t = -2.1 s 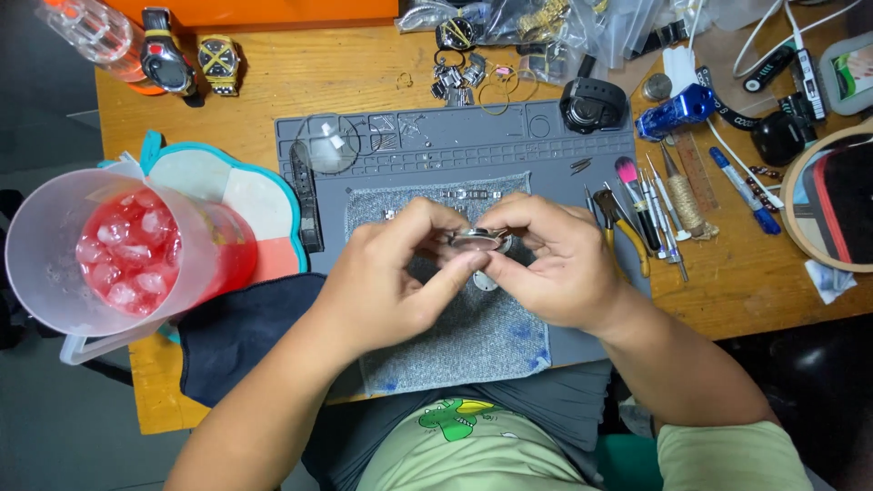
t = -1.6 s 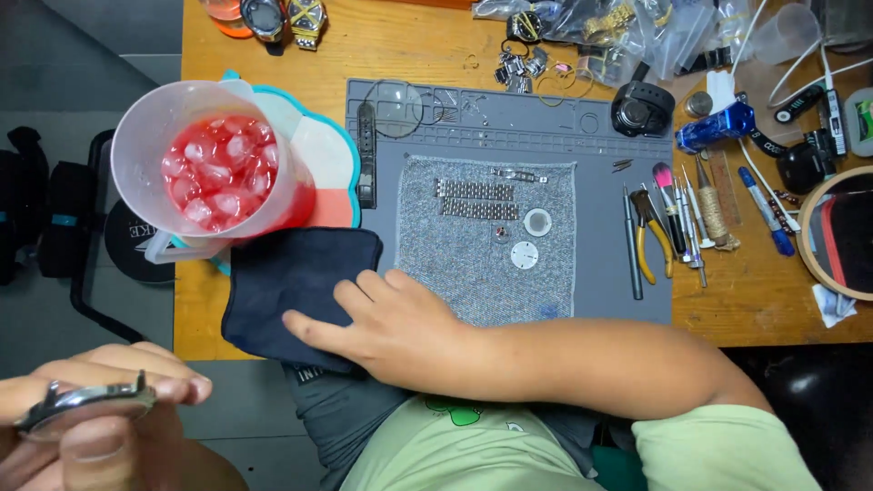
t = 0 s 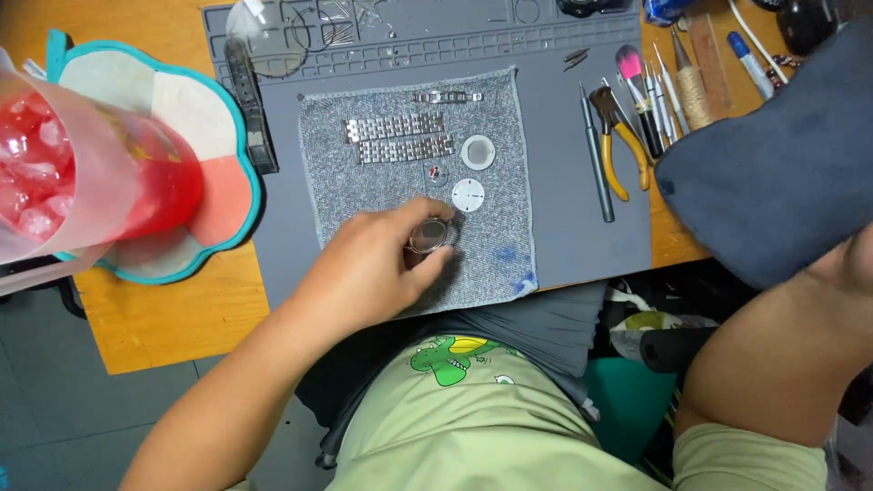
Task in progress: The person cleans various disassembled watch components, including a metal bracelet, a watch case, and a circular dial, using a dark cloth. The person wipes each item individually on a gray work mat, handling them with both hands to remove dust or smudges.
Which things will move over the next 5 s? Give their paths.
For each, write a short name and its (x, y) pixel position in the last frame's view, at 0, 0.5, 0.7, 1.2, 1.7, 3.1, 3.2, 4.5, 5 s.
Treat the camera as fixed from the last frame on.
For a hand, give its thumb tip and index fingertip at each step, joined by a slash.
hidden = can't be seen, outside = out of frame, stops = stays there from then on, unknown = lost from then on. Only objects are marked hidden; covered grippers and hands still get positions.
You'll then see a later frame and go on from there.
silver metal watch case: (428, 235) (417, 222) (418, 220) hidden hidden hidden hidden hidden (387, 206)
dark navy cleaning cloth: hidden hidden hidden (699, 154) (685, 154) (399, 65) (407, 73) (455, 63) (497, 8)
round white watch dial: (468, 195) (468, 195) (468, 195) (468, 195) (473, 198) hidden hidden (484, 72) (543, 26)
left hand: (442, 258)/(450, 217) (416, 227)/(436, 206) (419, 230)/(433, 202) (470, 232)/(451, 199) (479, 220)/(457, 204) (444, 150)/(427, 108) (438, 152)/(440, 115) (364, 138)/(412, 124) (394, 139)/(444, 146)

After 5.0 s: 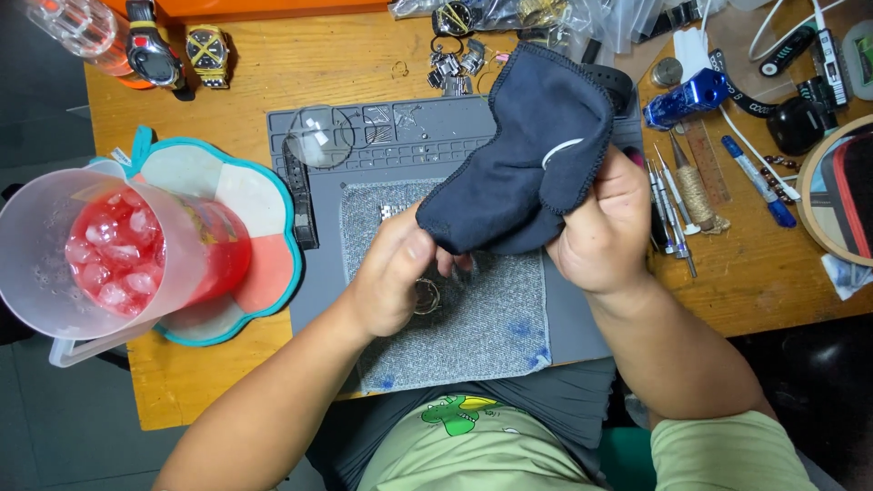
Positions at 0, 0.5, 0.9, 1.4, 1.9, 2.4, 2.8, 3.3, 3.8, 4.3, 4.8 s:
dark navy cleaning cloth: (525, 164) (488, 185) (507, 175) (521, 183) (524, 185) (481, 222) (532, 176) (482, 222) (487, 249) (496, 237) (486, 241)
round white watch dial: (559, 153) (529, 181) (539, 178) (551, 177) (556, 173) (509, 214) (571, 144) (494, 197) (489, 212) (484, 227) (481, 225)
left hand: (433, 242)/(472, 241) (390, 205)/(458, 242) (403, 192)/(454, 219) (400, 186)/(461, 215) (474, 281)/(487, 227) (509, 285)/(522, 233) (462, 387)/(528, 350) (375, 238)/(426, 216) (459, 241)/(474, 203) (465, 249)/(483, 204) (460, 247)/(475, 201)
right hand: (518, 179)/(517, 201) (524, 187)/(514, 160) (550, 174)/(535, 148) (583, 156)/(561, 131) (553, 165)/(542, 181) (524, 202)/(501, 228) (561, 156)/(561, 144) (480, 214)/(479, 188) (476, 235)/(468, 217) (495, 213)/(484, 230) (486, 236)/(475, 226)

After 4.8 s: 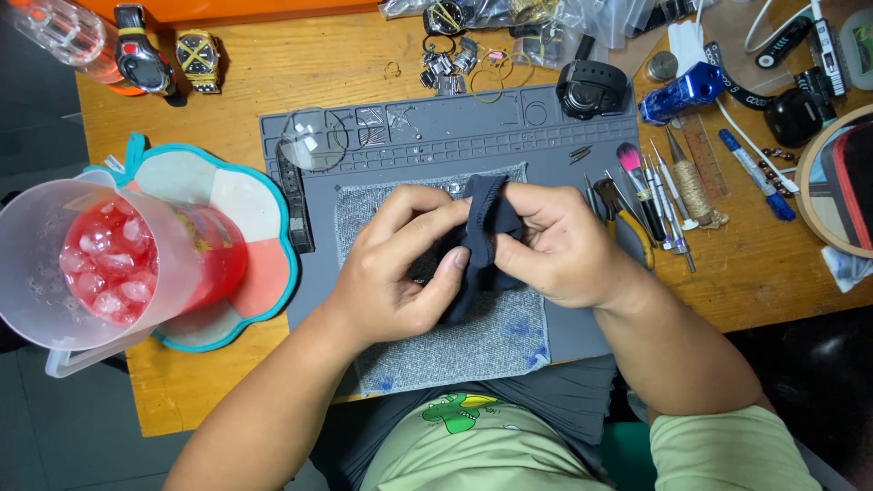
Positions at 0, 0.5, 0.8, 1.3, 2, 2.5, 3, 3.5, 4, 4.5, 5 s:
dark navy cleaning cloth: (482, 243) (486, 226) (486, 228) (499, 208) (479, 224) (471, 243) (505, 233) (488, 242) (483, 261) (483, 248) (494, 209)
round white watch dial: (477, 227) (474, 225) (472, 221) (443, 223) (449, 227) (447, 236) (445, 232) (471, 249) (485, 230) (499, 210) (499, 205)
left hand: (455, 249)/(469, 202) (456, 245)/(472, 193) (462, 244)/(475, 196) (463, 255)/(450, 186) (461, 253)/(460, 200) (452, 268)/(464, 218) (455, 264)/(458, 200) (476, 273)/(481, 218) (470, 259)/(484, 228) (418, 241)/(417, 208) (428, 230)/(447, 237)
right hand: (482, 237)/(471, 227) (491, 221)/(471, 186) (485, 217)/(463, 188) (525, 190)/(514, 179) (480, 234)/(468, 218) (486, 277)/(462, 258) (521, 213)/(507, 214) (487, 226)/(472, 239) (469, 262)/(453, 246) (488, 218)/(469, 218) (496, 185)/(483, 213)

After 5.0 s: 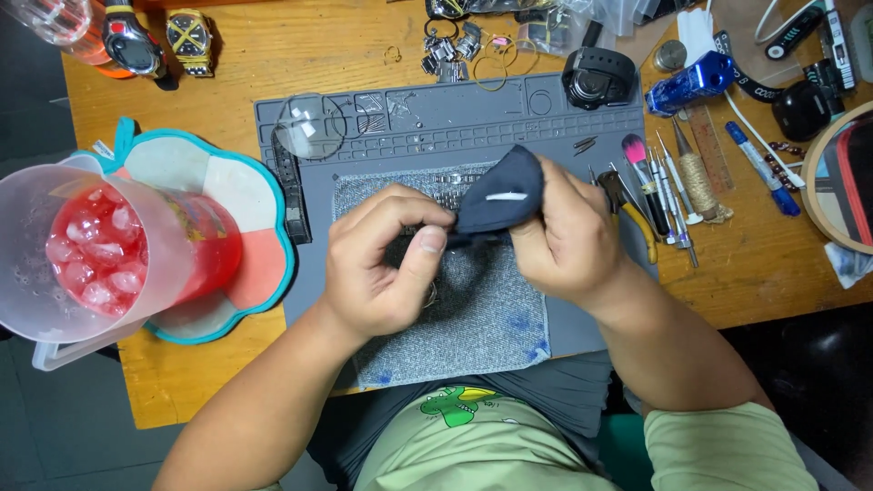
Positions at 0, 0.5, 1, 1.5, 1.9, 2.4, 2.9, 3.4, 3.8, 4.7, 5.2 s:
dark navy cleaning cloth: (501, 202) (486, 171) (481, 175) (490, 199) (459, 224) (524, 180) (546, 183) (649, 181) (541, 283) (526, 299) (649, 276)
round white watch dial: (506, 198) (464, 205) (457, 213) (449, 217) (451, 215) (454, 212) (466, 213) (457, 232) (482, 244) (478, 271) (478, 271)
left hand: (433, 223)/(451, 231) (467, 236)/(461, 183) (463, 243)/(459, 186) (448, 236)/(449, 194) (446, 229)/(450, 204) (450, 229)/(458, 189) (461, 234)/(466, 195) (434, 192)/(494, 238) (463, 219)/(510, 251) (453, 264)/(443, 247) (451, 259)/(440, 248)
right hand: (504, 177)/(489, 206) (506, 181)/(468, 204) (499, 196)/(464, 204) (497, 232)/(466, 225) (485, 277)/(442, 249) (576, 211)/(556, 162) (606, 184)/(581, 139) (632, 189)/(620, 192) (480, 283)/(502, 212) (486, 309)/(509, 249) (642, 255)/(646, 221)

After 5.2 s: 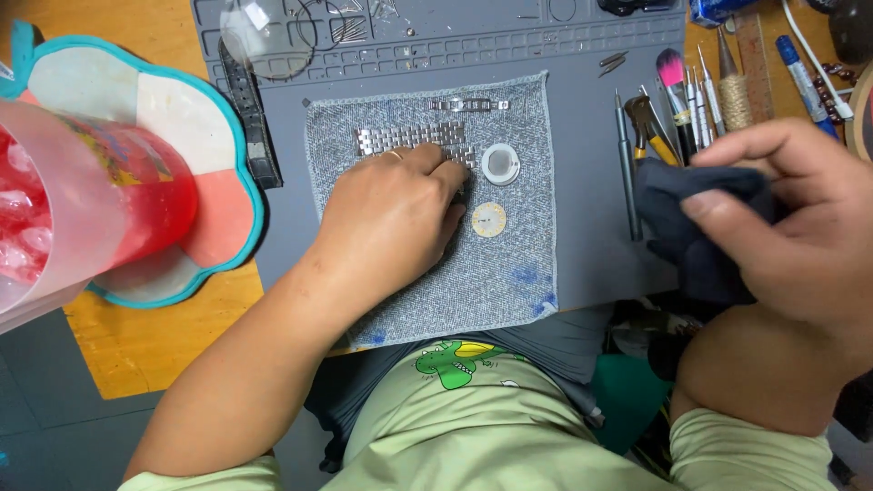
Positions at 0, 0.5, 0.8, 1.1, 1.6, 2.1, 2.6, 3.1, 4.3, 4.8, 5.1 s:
dark navy cleaning cloth: (698, 225) (641, 85) (537, 110) (495, 192) (501, 182) (509, 178) (491, 168) (500, 152) (492, 146) (502, 142) (506, 140)
small round watch movement: hidden (467, 190) (477, 158) (483, 164) (492, 172) (500, 180) (496, 170) (492, 160) (476, 145) (491, 142) hidden
left hand: (457, 206)/(443, 193) (468, 210)/(454, 177) (488, 174)/(467, 146) (478, 175)/(469, 140) (415, 188)/(453, 102) (418, 127)/(460, 143) (467, 165)/(468, 168) (476, 171)/(476, 158) (463, 150)/(463, 146) (474, 157)/(463, 154) (481, 166)/(480, 132)
right hand: (694, 199)/(701, 157) outside (619, 41)/(593, 100) (503, 185)/(467, 140) (504, 159)/(495, 119) (547, 187)/(569, 208) (543, 197)/(536, 194) (516, 158)/(515, 145) (486, 194)/(492, 140) (502, 151)/(509, 139) (506, 155)/(515, 125)

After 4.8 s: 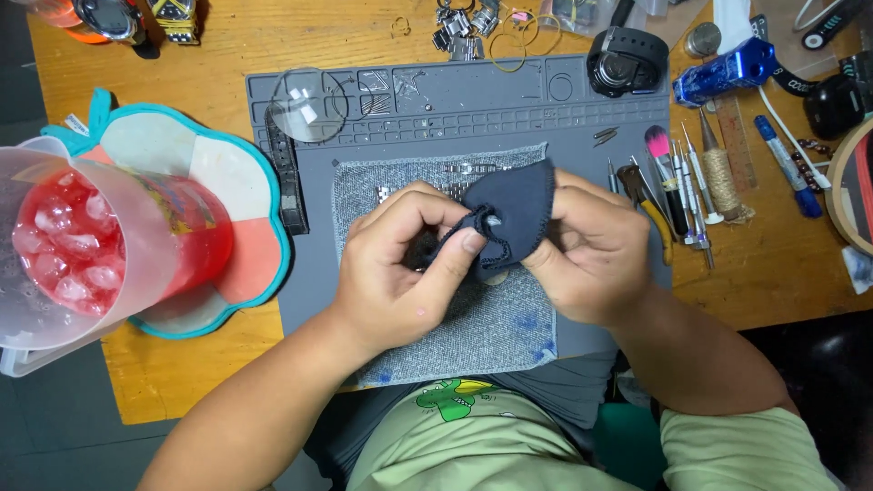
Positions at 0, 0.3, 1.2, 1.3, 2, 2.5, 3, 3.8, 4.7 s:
dark navy cleaning cloth: (502, 218) (506, 215) (514, 214) (510, 213) (498, 236) (537, 227) (533, 286) (659, 160) (659, 160)
small round watch movement: (492, 220) hidden hidden hidden (489, 232) (543, 198) (501, 247) (492, 224) (498, 216)
left hand: (478, 233)/(469, 229) (484, 240)/(484, 211) (474, 239)/(484, 226) (478, 241)/(483, 222) (475, 241)/(462, 249) (509, 310)/(475, 312) (501, 272)/(499, 220) (491, 253)/(501, 200) (478, 223)/(526, 212)
right hand: (502, 226)/(509, 215) (506, 226)/(515, 203) (508, 228)/(515, 227) (510, 231)/(520, 228) (496, 251)/(497, 224) (561, 191)/(557, 191) (520, 234)/(530, 245) (619, 146)/(648, 103) (501, 215)/(518, 211)

